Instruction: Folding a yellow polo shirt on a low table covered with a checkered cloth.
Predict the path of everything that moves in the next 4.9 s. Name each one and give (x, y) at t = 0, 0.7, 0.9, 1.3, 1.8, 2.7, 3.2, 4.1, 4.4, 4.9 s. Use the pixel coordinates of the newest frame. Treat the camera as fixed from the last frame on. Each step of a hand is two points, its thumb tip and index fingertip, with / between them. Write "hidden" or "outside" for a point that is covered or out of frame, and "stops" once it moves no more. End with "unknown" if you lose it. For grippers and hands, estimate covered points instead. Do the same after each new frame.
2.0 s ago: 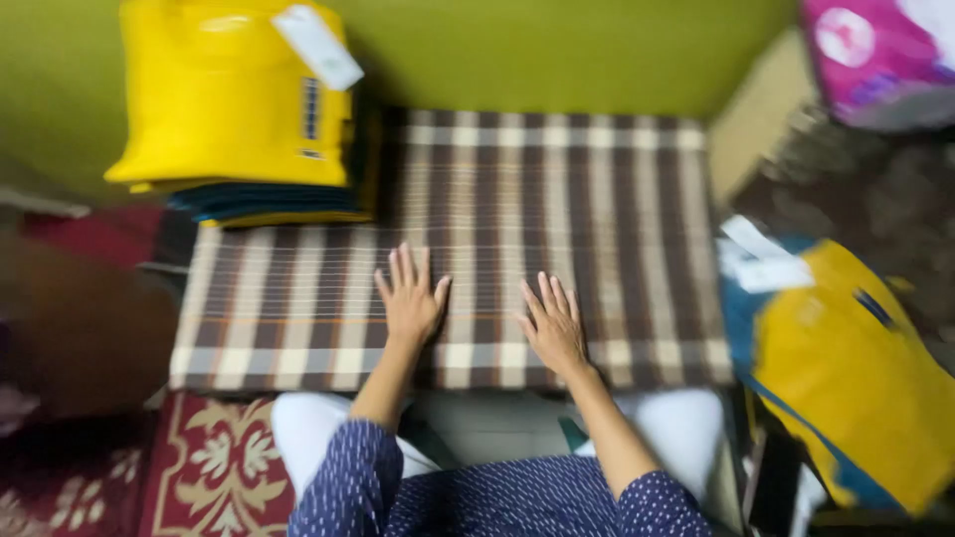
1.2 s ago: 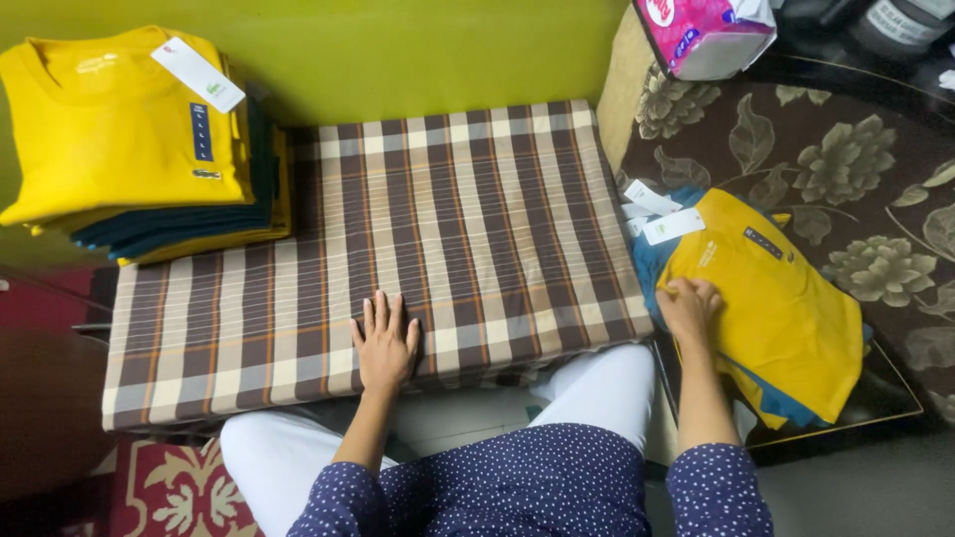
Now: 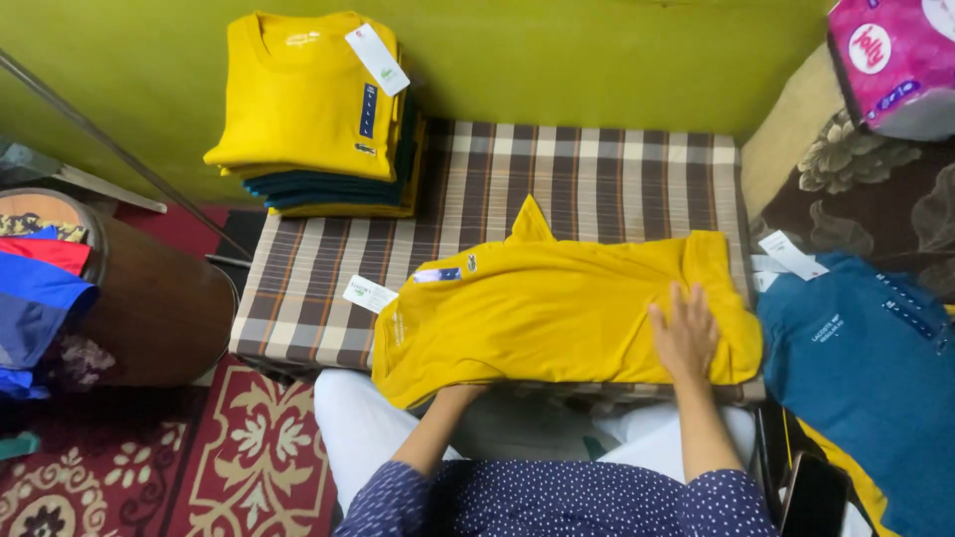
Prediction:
yellow polo shirt: (567, 310) (599, 329) (599, 334) (609, 94) (577, 203) (576, 217) (563, 252) (570, 281) (554, 276) (557, 282)
left hand: (502, 375)/(500, 358) (522, 353)/(508, 352) (476, 325)/(470, 331) outside/(358, 7) (415, 270)/(409, 268) (445, 325)/(445, 318) (394, 348)/(379, 339) (549, 332)/(542, 303) (396, 293)/(369, 298) (352, 305)/(347, 318)
right hand: (650, 309)/(672, 285) (664, 292)/(654, 243) (662, 296)/(661, 270) (872, 110)/(874, 82) (725, 259)/(714, 251) (607, 293)/(597, 284) (732, 335)/(732, 335) (551, 336)/(549, 299) (681, 303)/(707, 283) (730, 343)/(749, 335)

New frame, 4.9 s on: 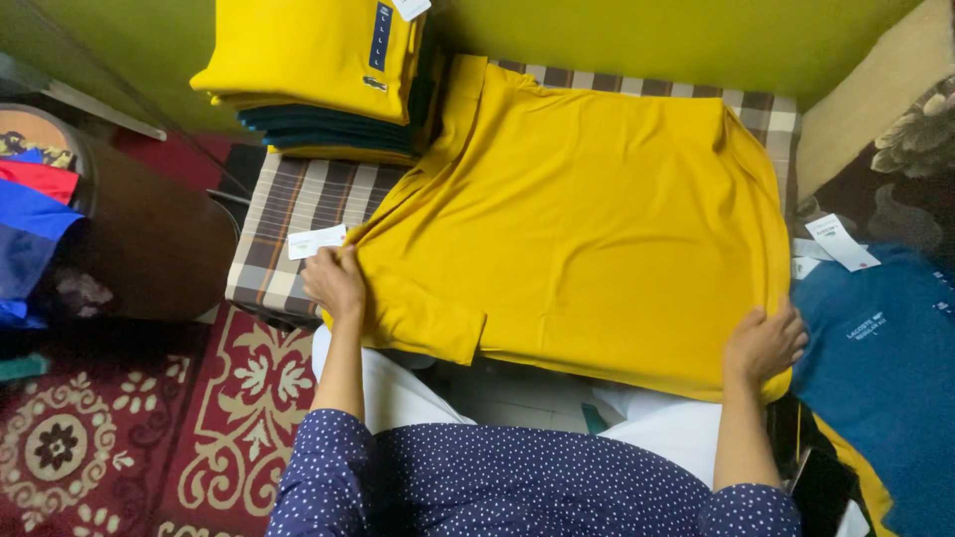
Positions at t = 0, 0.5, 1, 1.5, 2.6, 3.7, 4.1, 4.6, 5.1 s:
yellow polo shirt: (575, 231) (570, 240) (563, 262) (571, 252) (563, 245) (563, 240) (565, 234) (569, 235) (565, 247)
left hand: (348, 245)/(342, 259) (332, 261)/(333, 277) (375, 275)/(360, 262) (436, 234)/(412, 216) (521, 156)/(493, 130) (391, 158)/(384, 154) (489, 206)/(480, 172) (516, 157)/(505, 132) (417, 192)/(389, 175)
right hand: (759, 309)/(783, 301) (779, 352)/(797, 352) (748, 342)/(770, 330) (732, 276)/(763, 257) (748, 167)/(775, 145) (549, 198)/(556, 170) (553, 204)/(558, 175) (552, 163)/(560, 137) (693, 213)/(715, 194)

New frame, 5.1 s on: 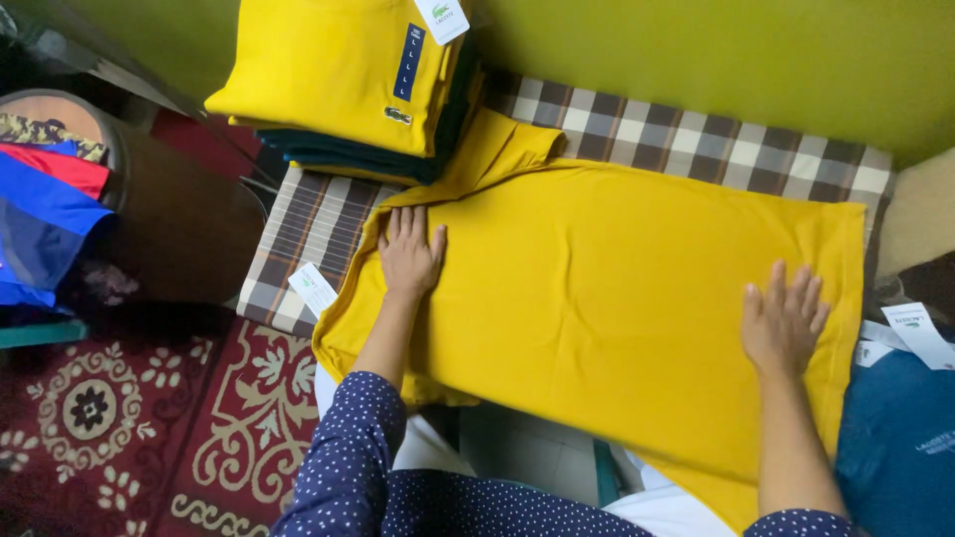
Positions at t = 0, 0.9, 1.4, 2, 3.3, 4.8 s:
yellow polo shirt: (597, 306) (597, 306) (589, 300) (597, 318) (592, 327) (597, 296)
left hand: (443, 228)/(416, 206) (492, 290)/(484, 254) (497, 231)/(477, 199) (553, 318)/(543, 278) (405, 411)/(385, 375) (353, 279)/(344, 292)
right hand: (751, 285)/(782, 263) (548, 301)/(553, 266) (667, 216)/(697, 190) (567, 311)/(577, 277) (704, 508)/(753, 473) (835, 386)/(842, 408)

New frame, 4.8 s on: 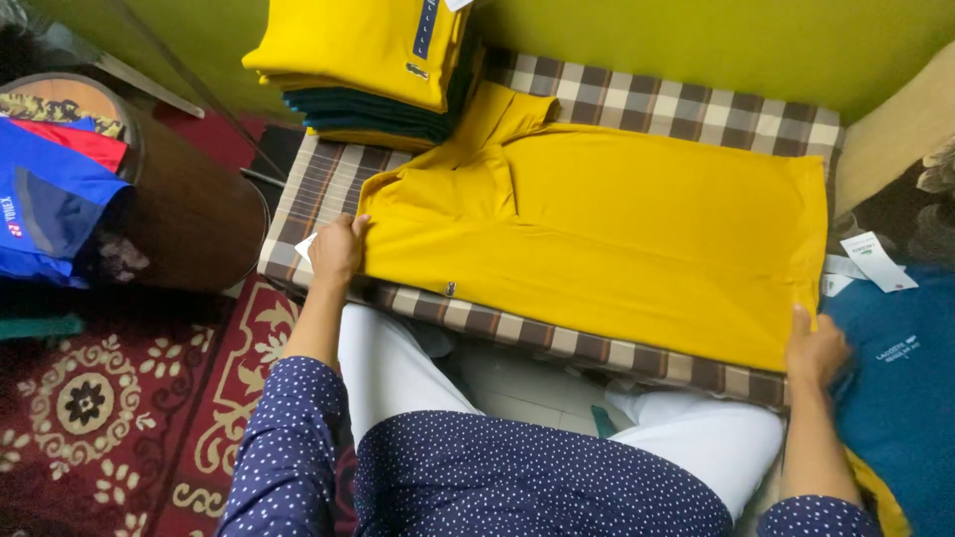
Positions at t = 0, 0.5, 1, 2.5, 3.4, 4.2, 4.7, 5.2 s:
left hand: (365, 217)/(355, 233) (363, 245)/(340, 261) (564, 310)/(565, 279) (645, 330)/(650, 295) (412, 248)/(384, 224) (500, 279)/(490, 239) (375, 179)/(416, 207) (401, 204)/(401, 212)
right hand: (800, 308)/(808, 329) (812, 337)/(816, 368) (609, 305)/(617, 280) (673, 324)/(684, 290) (646, 312)/(663, 282) (505, 216)/(537, 181) (499, 280)/(502, 270) (441, 253)/(435, 241)

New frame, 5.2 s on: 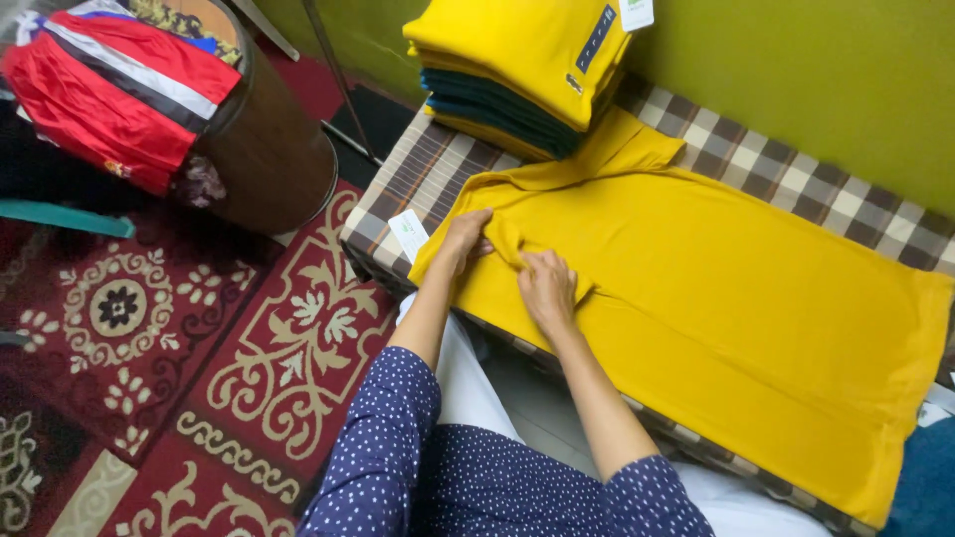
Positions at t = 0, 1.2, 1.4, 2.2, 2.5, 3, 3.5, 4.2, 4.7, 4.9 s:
yellow polo shirt: (686, 306) (688, 315) (678, 308) (675, 313) (679, 312) (665, 302) (670, 305) (665, 298) (668, 296) (674, 291)
left hand: (490, 208)/(483, 213) (549, 261)/(548, 236) (545, 260)/(542, 226) (520, 228)/(503, 195) (614, 325)/(610, 282) (672, 368)/(673, 326) (672, 364)/(674, 322) (667, 265)/(657, 229) (702, 216)/(695, 179) (707, 208)/(698, 174)
right hand: (524, 272)/(520, 257) (580, 290)/(587, 264) (562, 296)/(572, 267) (534, 328)/(535, 292) (620, 360)/(633, 326) (735, 398)/(766, 379) (804, 423)/(836, 410) (748, 345)/(771, 322) (830, 292)/(855, 282) (764, 253)/(780, 234)

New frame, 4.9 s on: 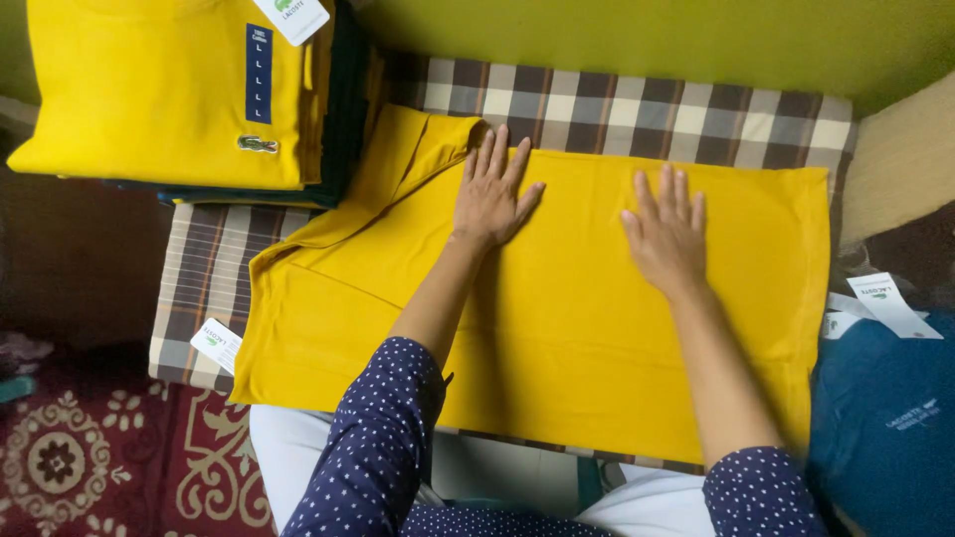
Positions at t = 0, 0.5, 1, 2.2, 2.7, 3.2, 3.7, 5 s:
yellow polo shirt: (545, 291) (553, 302) (530, 327) (532, 350) (530, 360) (520, 367) (529, 351) (524, 346)
left hand: (542, 183)/(523, 139) (525, 173)/(519, 143) (467, 226)/(477, 213) (550, 311)/(535, 264) (535, 306)/(529, 268) (312, 301)/(340, 283) (332, 221)/(347, 223) (368, 251)/(325, 226)
right hand: (626, 209)/(641, 171) (742, 190)/(757, 162) (787, 267)/(799, 254) (740, 317)/(776, 283) (532, 311)/(537, 268) (486, 286)/(499, 256) (453, 297)/(456, 262) (636, 288)/(672, 258)

